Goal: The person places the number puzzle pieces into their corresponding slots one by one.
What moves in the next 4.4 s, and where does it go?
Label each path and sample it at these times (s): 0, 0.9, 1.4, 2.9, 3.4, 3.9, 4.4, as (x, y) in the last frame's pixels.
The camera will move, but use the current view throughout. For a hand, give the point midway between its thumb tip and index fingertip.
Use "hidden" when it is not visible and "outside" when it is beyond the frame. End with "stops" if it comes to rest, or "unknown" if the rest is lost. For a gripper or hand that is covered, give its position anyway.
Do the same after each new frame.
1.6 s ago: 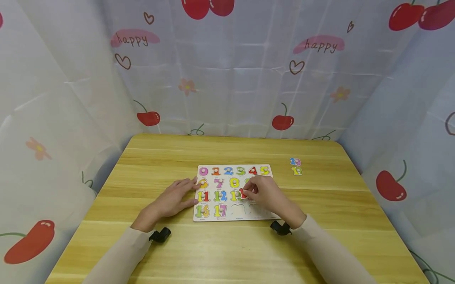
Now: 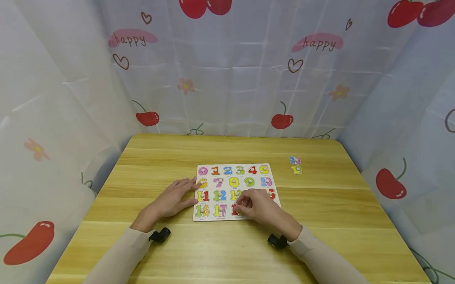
yellow and green number 19 puzzle piece: (296, 170) (296, 170) (295, 170) (254, 210) stops
right hand: (239, 208) (292, 166) (298, 170) (258, 211) (273, 183) (294, 159) (296, 160)

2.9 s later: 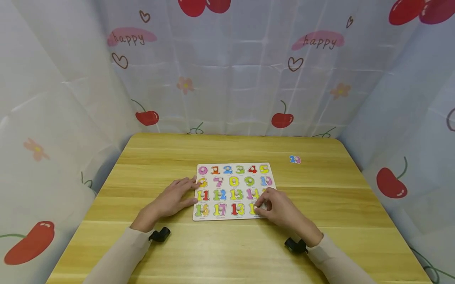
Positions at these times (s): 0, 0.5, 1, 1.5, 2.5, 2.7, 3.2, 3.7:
blue and pink number 20 puzzle piece: (295, 159) (295, 159) (295, 158) (293, 160) (280, 181) (273, 195) (272, 209) (272, 209)
right hand: (258, 211) (273, 182) (294, 158) (296, 160) (283, 181) (277, 196) (273, 208) (275, 201)

